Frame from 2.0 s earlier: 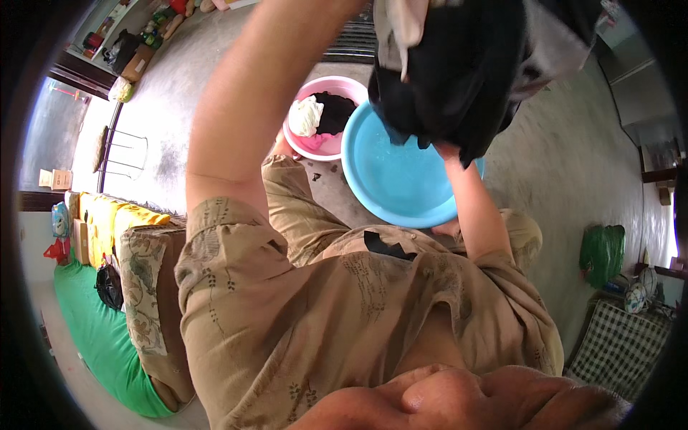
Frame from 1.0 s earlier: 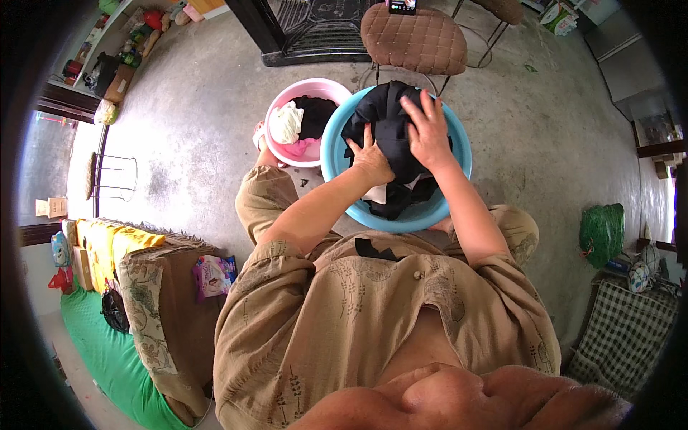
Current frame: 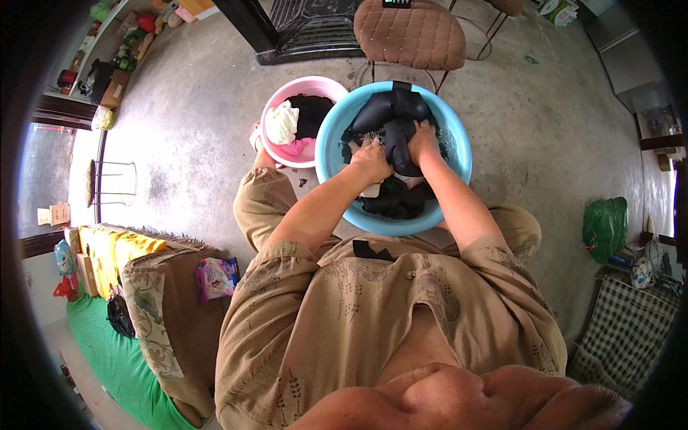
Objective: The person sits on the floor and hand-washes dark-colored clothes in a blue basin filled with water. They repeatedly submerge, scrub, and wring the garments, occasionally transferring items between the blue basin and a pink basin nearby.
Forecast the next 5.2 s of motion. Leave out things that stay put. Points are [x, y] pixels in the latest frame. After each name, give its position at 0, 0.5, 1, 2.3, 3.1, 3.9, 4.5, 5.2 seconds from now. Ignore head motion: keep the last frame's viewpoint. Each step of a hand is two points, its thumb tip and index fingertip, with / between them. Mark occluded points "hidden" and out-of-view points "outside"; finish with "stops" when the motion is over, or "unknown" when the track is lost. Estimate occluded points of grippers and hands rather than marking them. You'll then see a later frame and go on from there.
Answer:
left hand: [389, 168]/[386, 141] [385, 162]/[383, 138] [381, 157]/[381, 137] [378, 172]/[364, 136] [367, 173]/[353, 139] [359, 129]/[365, 114] [379, 104]/[385, 88] [375, 91]/[372, 80]
right hand: [413, 138]/[412, 121] [415, 135]/[416, 127] [417, 146]/[419, 143] [409, 142]/[407, 141] [415, 152]/[413, 143] [418, 153]/[429, 121] [427, 111]/[421, 87] [458, 99]/[449, 78]

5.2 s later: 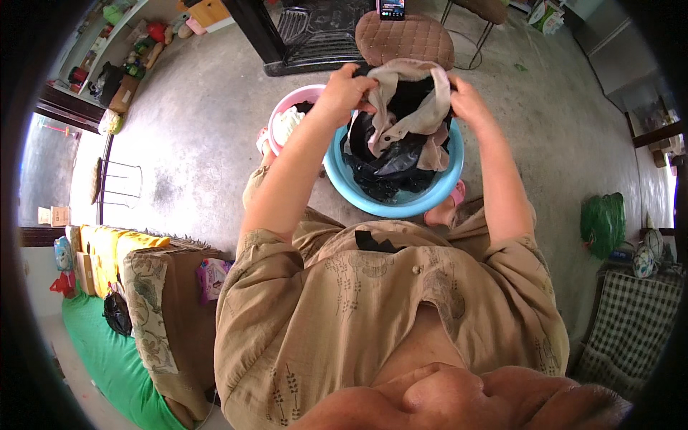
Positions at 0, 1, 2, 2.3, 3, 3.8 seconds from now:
black garment with beige collar: [400, 134] [391, 147] [397, 142] [400, 141] [402, 142] [391, 152]
left hand: [375, 81]/[373, 74] [382, 153]/[377, 136] [365, 131]/[357, 118] [403, 141]/[397, 110] [360, 103]/[365, 94] [384, 168]/[382, 139]
right hand: [447, 90]/[439, 74] [394, 147]/[399, 136] [449, 113]/[442, 108] [451, 92]/[447, 93] [426, 124]/[421, 99] [394, 136]/[392, 128]

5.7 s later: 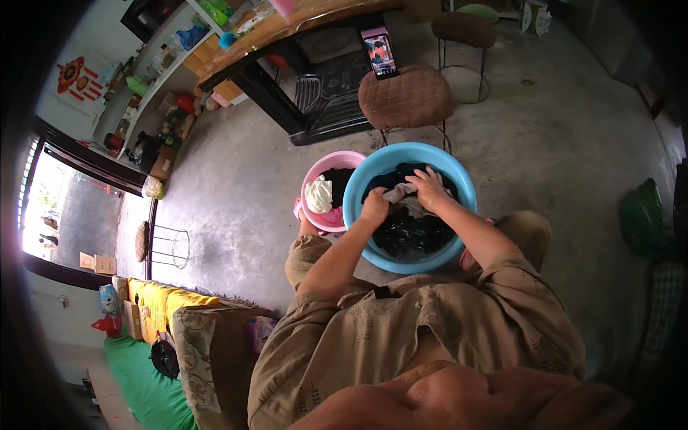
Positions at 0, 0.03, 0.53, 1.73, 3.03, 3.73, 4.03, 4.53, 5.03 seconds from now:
left hand: [383, 199]/[386, 189] [378, 196]/[382, 187] [379, 177]/[384, 170] [405, 223]/[398, 201] [394, 198]/[392, 193] [399, 217]/[393, 193] [400, 214]/[394, 191] [401, 199]/[388, 190] [400, 202]/[395, 198]
right hand: [416, 190]/[408, 178] [417, 190]/[407, 178] [432, 194]/[426, 179] [412, 215]/[406, 198] [406, 186]/[400, 181] [415, 206]/[408, 193] [412, 203]/[408, 194] [410, 194]/[413, 194] [406, 184]/[407, 181]

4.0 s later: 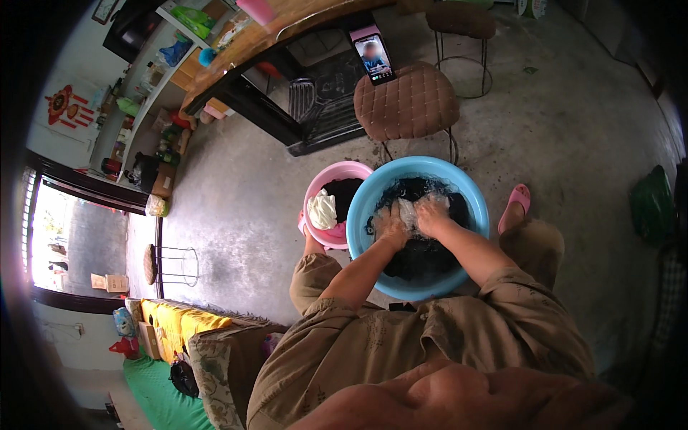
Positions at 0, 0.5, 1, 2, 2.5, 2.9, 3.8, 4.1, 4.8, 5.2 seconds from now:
left hand: [405, 232]/[397, 207] [404, 215]/[391, 205] [404, 218]/[399, 213] [419, 240]/[413, 217] [423, 229]/[410, 225] [416, 221]/[410, 216] [411, 255]/[403, 235] [416, 251]/[415, 236] [414, 238]/[412, 229] [416, 234]/[415, 223]
right hand: [416, 218]/[412, 207] [414, 209]/[417, 207] [409, 199]/[409, 195] [423, 226]/[424, 203] [428, 215]/[431, 211] [426, 206]/[431, 202] [422, 246]/[414, 232] [420, 236]/[412, 224] [411, 225]/[408, 212] [397, 222]/[385, 205]

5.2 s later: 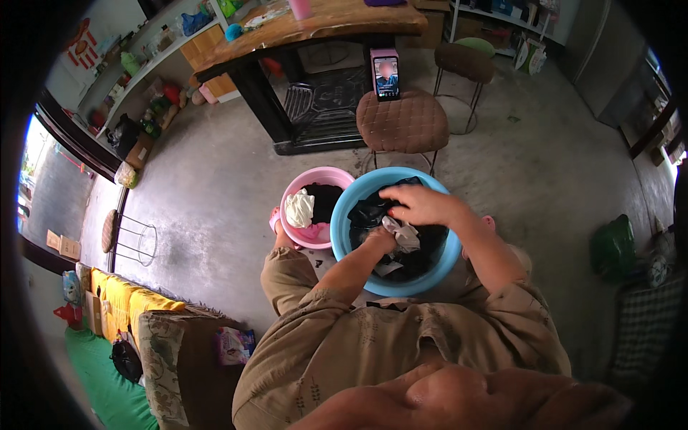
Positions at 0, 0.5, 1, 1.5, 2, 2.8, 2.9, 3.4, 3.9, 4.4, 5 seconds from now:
black garment with beige collar: [398, 231] [392, 229] [400, 228] [399, 227] [398, 215] [397, 223] [401, 221] [397, 220] [397, 232] stops
left hand: [393, 241]/[393, 231] [395, 238]/[390, 230] [398, 238]/[398, 232] [400, 237]/[397, 230] [396, 239]/[390, 232] [392, 239]/[389, 236] [393, 239]/[391, 235] [393, 239]/[387, 233] [399, 240]/[398, 231] [397, 237]/[388, 225] [394, 227]/[385, 214]
right hand: [394, 213]/[384, 197] [397, 222]/[395, 217] [395, 233]/[390, 228] [396, 225]/[387, 219] [439, 313]/[412, 323] [405, 361]/[384, 375] [408, 361]/[389, 374] [379, 342]/[357, 351] [378, 234]/[365, 212] [400, 225]/[398, 208] [408, 207]/[413, 204]

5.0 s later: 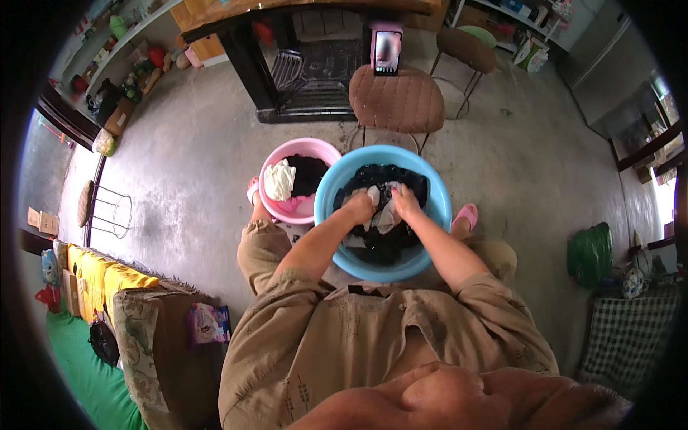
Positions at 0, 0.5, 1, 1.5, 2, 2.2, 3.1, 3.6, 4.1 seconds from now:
black garment with beige collar: [382, 213] [387, 208] [391, 193] [380, 212] [379, 219] [381, 216] [388, 214] stops
left hand: [377, 207]/[368, 193] [393, 165]/[392, 154] [375, 144]/[377, 136] [378, 207]/[375, 182] [381, 210]/[373, 189] [385, 209]/[381, 191] [372, 165]/[386, 165] [373, 196]/[380, 196] [379, 197]/[387, 201]
right hand: [393, 188]/[398, 185] [423, 137]/[416, 128] [439, 130]/[439, 115] [388, 203]/[382, 186] [387, 210]/[382, 192] [384, 206]/[384, 188] [392, 167]/[395, 156] [387, 192]/[391, 183] [391, 186]/[396, 177]

